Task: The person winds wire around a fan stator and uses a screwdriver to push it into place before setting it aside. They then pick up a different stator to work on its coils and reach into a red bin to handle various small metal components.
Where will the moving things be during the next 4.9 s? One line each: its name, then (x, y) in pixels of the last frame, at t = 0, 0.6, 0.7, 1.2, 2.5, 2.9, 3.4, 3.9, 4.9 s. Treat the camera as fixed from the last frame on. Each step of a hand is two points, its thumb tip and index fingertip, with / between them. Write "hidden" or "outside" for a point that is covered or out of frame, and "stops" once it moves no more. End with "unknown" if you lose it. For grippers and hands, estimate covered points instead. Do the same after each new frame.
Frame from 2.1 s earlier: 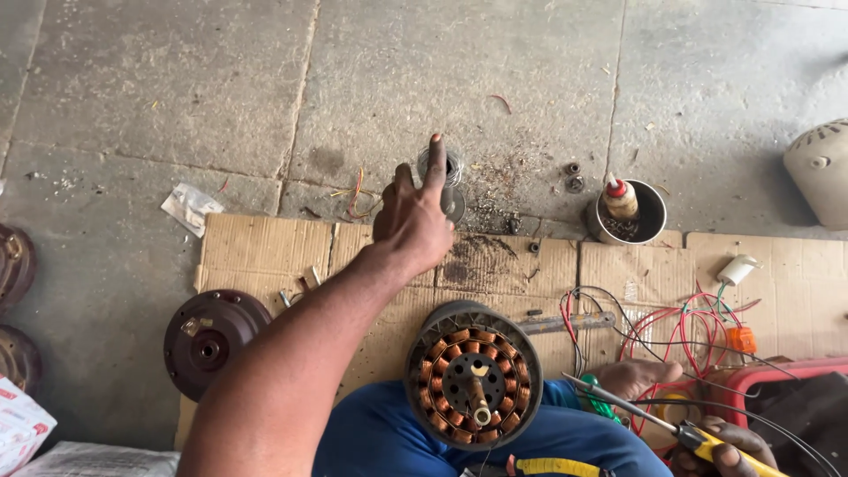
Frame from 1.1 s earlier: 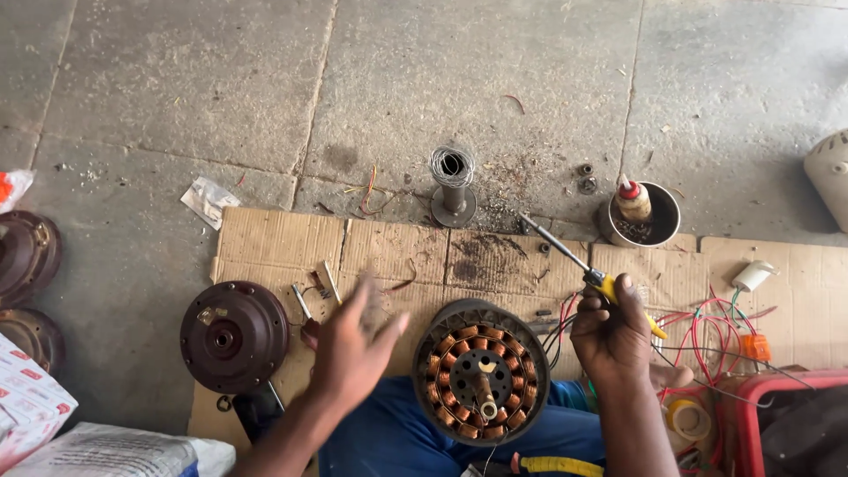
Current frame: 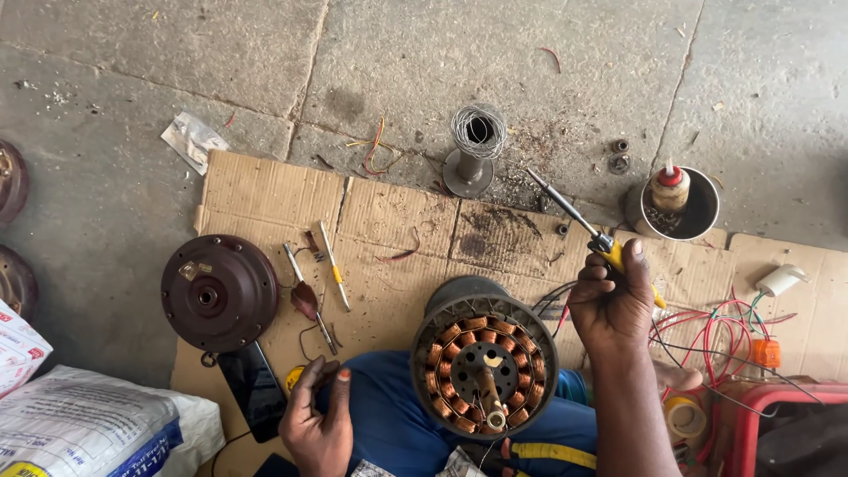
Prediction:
yellow-handled soldering iron: (607, 246) (605, 244) (604, 244) (606, 246) (605, 248) (604, 249) (633, 257) (684, 281) (691, 327)
left hand: (346, 376)/(325, 359) (344, 377)/(324, 361) (344, 378)/(324, 361) (343, 378)/(325, 361) (342, 379)/(326, 363) (342, 381)/(325, 364) (341, 317)/(332, 300) (390, 265)/(382, 275) (345, 317)/(345, 303)
right hand: (641, 243)/(608, 247) (641, 239)/(605, 242) (639, 240)/(605, 243) (640, 240)/(607, 243) (640, 242)/(606, 244) (639, 243)/(607, 246) (666, 252)/(631, 258) (719, 284)/(683, 290) (729, 333)/(694, 336)

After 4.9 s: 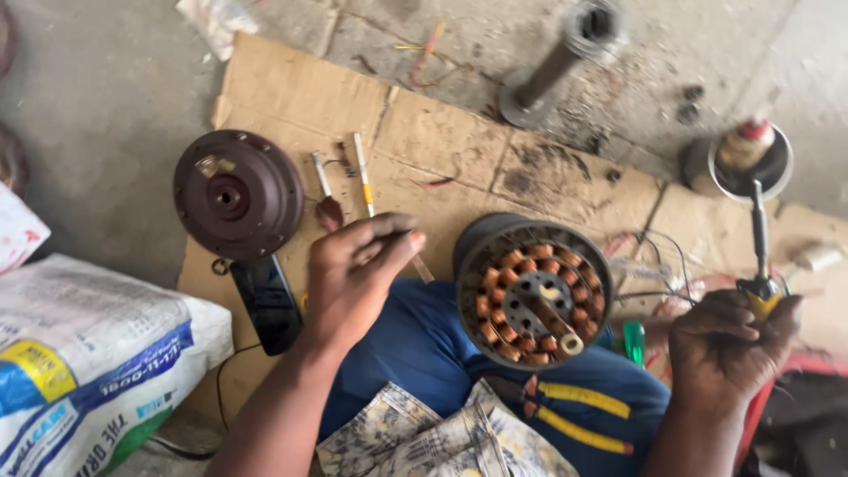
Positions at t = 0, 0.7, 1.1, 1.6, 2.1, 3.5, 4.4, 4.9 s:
yellow-handled soldering iron: (763, 297) (749, 413) (715, 419) (680, 407) (671, 402) (674, 405) (676, 410) (679, 401)
left hand: (414, 240)/(414, 226) (536, 352)/(533, 338) (537, 347)/(537, 334) (535, 340)/(535, 330) (533, 340)/(528, 335) (533, 346)/(526, 345) stops
right hand: (806, 307)/(766, 306) (791, 433)/(759, 422) (747, 433)/(730, 424) (697, 415)/(692, 407) (687, 412)/(682, 405) (687, 420)/(683, 401) (698, 431)/(694, 408) (695, 402)/(695, 396)

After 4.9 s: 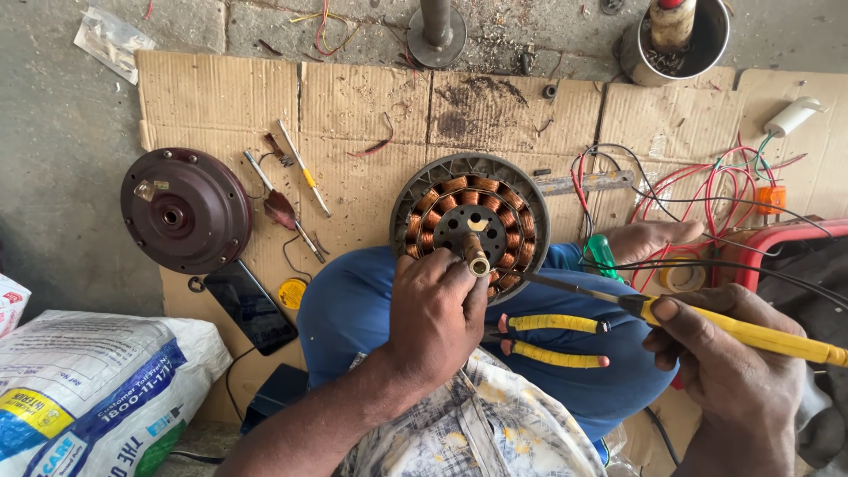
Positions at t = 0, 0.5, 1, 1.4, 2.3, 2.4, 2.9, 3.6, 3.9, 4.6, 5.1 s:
yellow-handled soldering iron: (655, 310) (654, 323) (658, 326) (657, 327) (661, 329) (659, 329) (661, 335) (658, 339) stops
right hand: (669, 308)/(672, 303) (668, 326)/(680, 316) (669, 329)/(680, 317) (668, 332)/(678, 321) (672, 334)/(685, 322) (672, 335)/(683, 323) (676, 338)/(685, 325) (649, 365)/(670, 352) (642, 372)/(662, 356) stops

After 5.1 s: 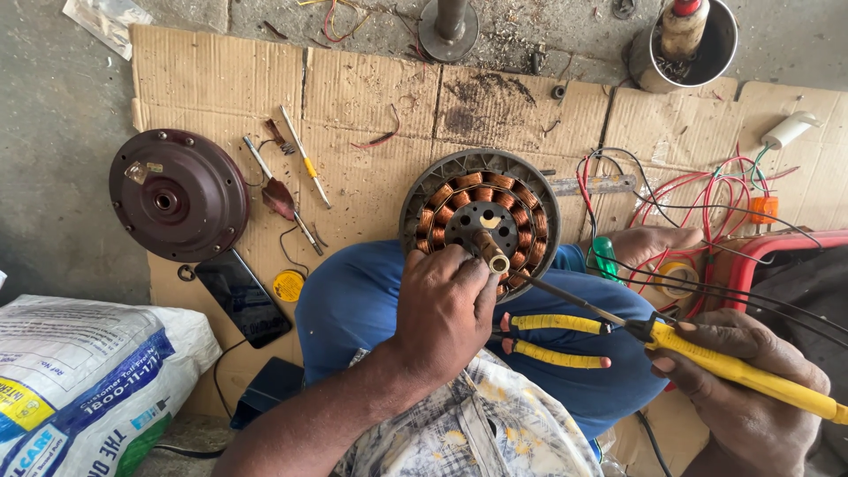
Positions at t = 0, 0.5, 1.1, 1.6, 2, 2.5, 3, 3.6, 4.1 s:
yellow-handled soldering iron: (661, 335) (664, 337) (663, 335) (664, 341) (696, 321) (685, 314) (663, 305) stops
right hand: (652, 372)/(669, 355) (652, 373)/(670, 355) (652, 375)/(668, 356) (663, 385)/(671, 358) (695, 336)/(702, 336) (678, 334)/(696, 321) (655, 331)/(671, 314) (655, 332)/(672, 311) (646, 331)/(665, 309)

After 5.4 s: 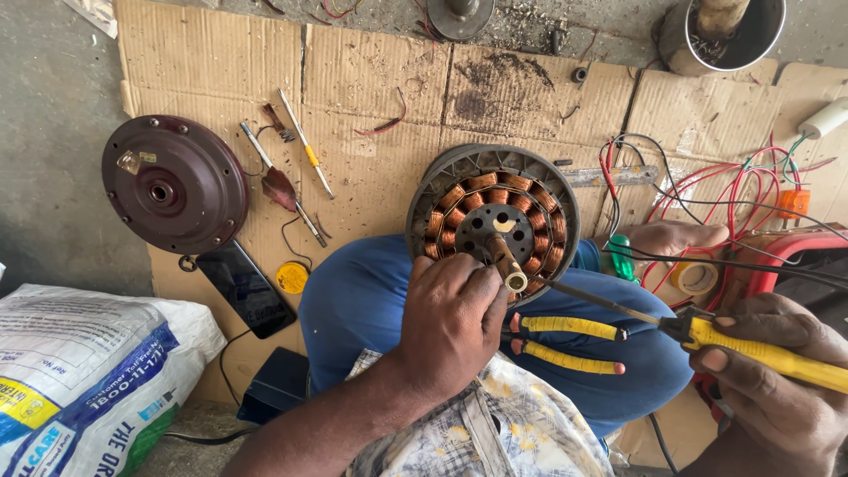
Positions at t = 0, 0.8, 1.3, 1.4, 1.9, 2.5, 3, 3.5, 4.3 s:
right hand: (701, 366)/(710, 344) (692, 347)/(704, 339) (685, 355)/(702, 339) (690, 355)/(702, 345) (688, 352)/(700, 338) (690, 352)/(704, 341) (692, 362)/(706, 343) (693, 372)/(709, 349) (699, 375)/(714, 358)

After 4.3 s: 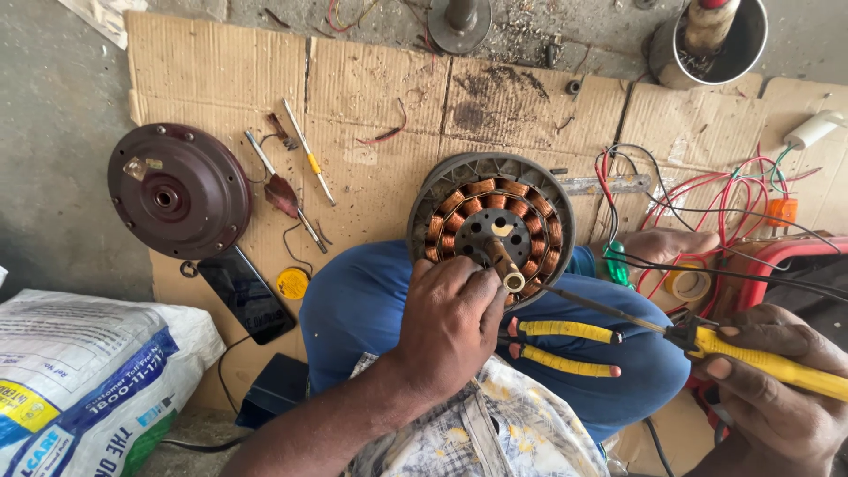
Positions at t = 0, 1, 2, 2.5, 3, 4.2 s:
yellow-handled soldering iron: (706, 341) (735, 345) (781, 295) (836, 315) outside outside
coil of silver solder wire: hidden hidden outside outside (373, 138) hidden
left hand: (504, 293)/(500, 283) (503, 299)/(493, 296) (582, 241)/(576, 218) outside (407, 146)/(385, 124) (415, 224)/(417, 210)
right hand: (700, 369)/(713, 351) (721, 358)/(747, 367) (819, 327)/(827, 320) outside/(833, 326) outside (823, 276)/(804, 254)

